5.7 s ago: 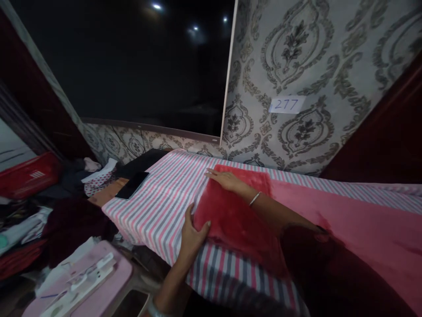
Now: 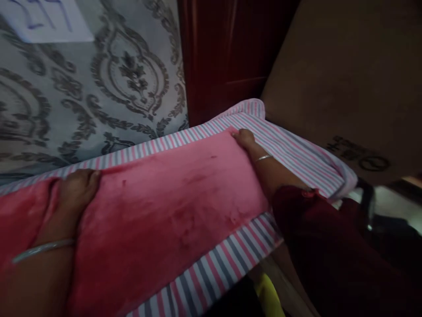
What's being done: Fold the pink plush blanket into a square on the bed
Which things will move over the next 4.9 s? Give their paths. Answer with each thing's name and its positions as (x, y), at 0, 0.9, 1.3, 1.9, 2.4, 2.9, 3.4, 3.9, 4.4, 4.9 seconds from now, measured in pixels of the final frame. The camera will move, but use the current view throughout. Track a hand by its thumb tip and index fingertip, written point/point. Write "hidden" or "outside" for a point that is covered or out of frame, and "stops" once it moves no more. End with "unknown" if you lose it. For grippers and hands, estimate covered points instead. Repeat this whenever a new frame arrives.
pink plush blanket: (145, 216) (147, 212) (146, 205) (149, 196) (177, 196) (189, 191) (192, 192) (194, 186) (199, 186) (196, 186)
left hand: (99, 171)/(96, 178) (141, 173)/(141, 170) (128, 164)/(125, 169) (126, 158)/(125, 165) (197, 142)/(193, 143) (205, 133)/(203, 137) (205, 132)/(204, 136) (220, 142)/(220, 133) (227, 150)/(228, 139) (226, 147)/(229, 138)
right hand: (233, 134)/(237, 137) (264, 163)/(262, 159) (252, 149)/(252, 150) (259, 151)/(259, 147) (253, 150)/(252, 142) (234, 132)/(226, 128) (230, 130)/(232, 135) (232, 133)/(234, 134) (236, 143)/(234, 129) (278, 166)/(270, 156)

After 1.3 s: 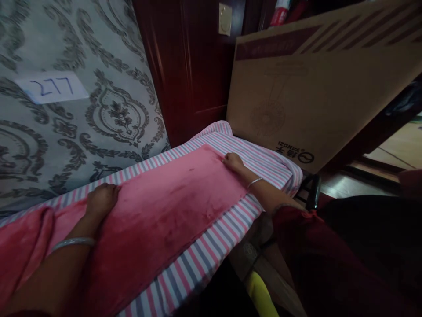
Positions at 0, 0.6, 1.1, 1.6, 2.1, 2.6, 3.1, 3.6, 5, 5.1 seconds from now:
pink plush blanket: (135, 220) (138, 212) (163, 209) (175, 204) (177, 204) (179, 199) (184, 198) (179, 197) (138, 219) (132, 222)
left hand: (118, 187)/(115, 192) (116, 182)/(115, 189) (178, 160)/(174, 162) (184, 152)/(183, 156) (184, 152)/(184, 155) (197, 159)/(197, 151) (204, 164)/(204, 155) (202, 162)/(205, 154) (200, 231)/(202, 217) (186, 239)/(190, 225)
right hand: (222, 160)/(223, 161) (227, 161)/(228, 158) (223, 160)/(222, 155) (208, 149)/(202, 146) (205, 148)/(208, 151) (207, 149)/(209, 150) (210, 158)/(208, 147) (240, 170)/(236, 164) (242, 166)/(237, 166) (238, 169)/(236, 164)

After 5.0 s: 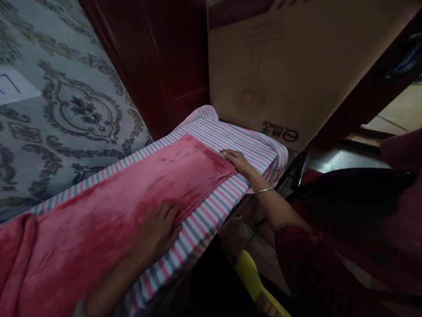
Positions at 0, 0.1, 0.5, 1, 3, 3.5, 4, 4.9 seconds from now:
pink plush blanket: (109, 220) (105, 223) (88, 235) (83, 239) hidden (131, 228) (122, 232) (60, 275)
left hand: (178, 222)/(181, 209) (165, 232)/(170, 218) (143, 246)/(158, 226) (126, 261)/(141, 235) unknown
right hand: (221, 153)/(218, 153) (218, 156)/(218, 152) (221, 164)/(219, 153) (222, 164)/(223, 157) unknown

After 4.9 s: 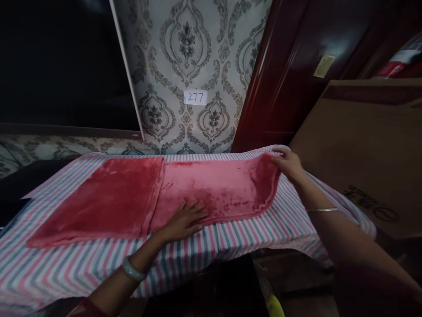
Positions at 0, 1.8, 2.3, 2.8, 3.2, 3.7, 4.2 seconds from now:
left hand: (204, 228)/(210, 214) (188, 170)/(181, 161) (190, 171)/(183, 160) (189, 164)/(182, 155) (186, 168)/(177, 160) (182, 200)/(175, 180) (179, 204)/(176, 180)
right hand: (271, 157)/(271, 151) (216, 212)/(207, 196) (242, 213)/(235, 195) (241, 214)/(236, 195) (241, 214)/(236, 197) (242, 214)/(238, 195) (242, 216)/(236, 197)

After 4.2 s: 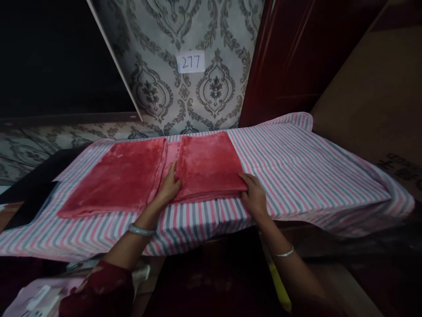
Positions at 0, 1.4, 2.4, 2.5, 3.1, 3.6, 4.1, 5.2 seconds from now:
left hand: (181, 182)/(177, 160) (187, 146)/(179, 140) (200, 147)/(195, 141) (199, 146)/(193, 141) (193, 144)/(191, 140) (210, 165)/(207, 156) (200, 167)/(195, 158) (208, 153)/(209, 148)
right hand: (245, 192)/(238, 174) (197, 179)/(194, 164) (210, 147)/(214, 141) (211, 147)/(213, 141) (212, 145)/(214, 140) (218, 160)/(215, 152) (222, 157)/(218, 150) (224, 146)/(217, 140)

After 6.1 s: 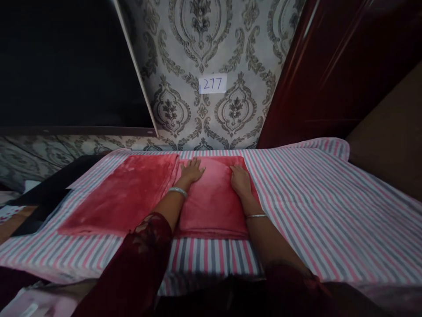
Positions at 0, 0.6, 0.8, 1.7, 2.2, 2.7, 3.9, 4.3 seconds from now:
left hand: (203, 166)/(200, 159) (215, 202)/(213, 185) (208, 213)/(207, 195) (159, 235)/(157, 208) (145, 220)/(152, 205) (158, 225)/(164, 211) (162, 193)/(163, 194) (159, 177)/(165, 176)
right hand: (234, 171)/(229, 166) (234, 171)/(230, 165) (234, 172)/(230, 167) (197, 228)/(194, 213) (200, 222)/(193, 215) (197, 221)/(187, 215) (195, 226)/(185, 220) (195, 226)/(186, 219)

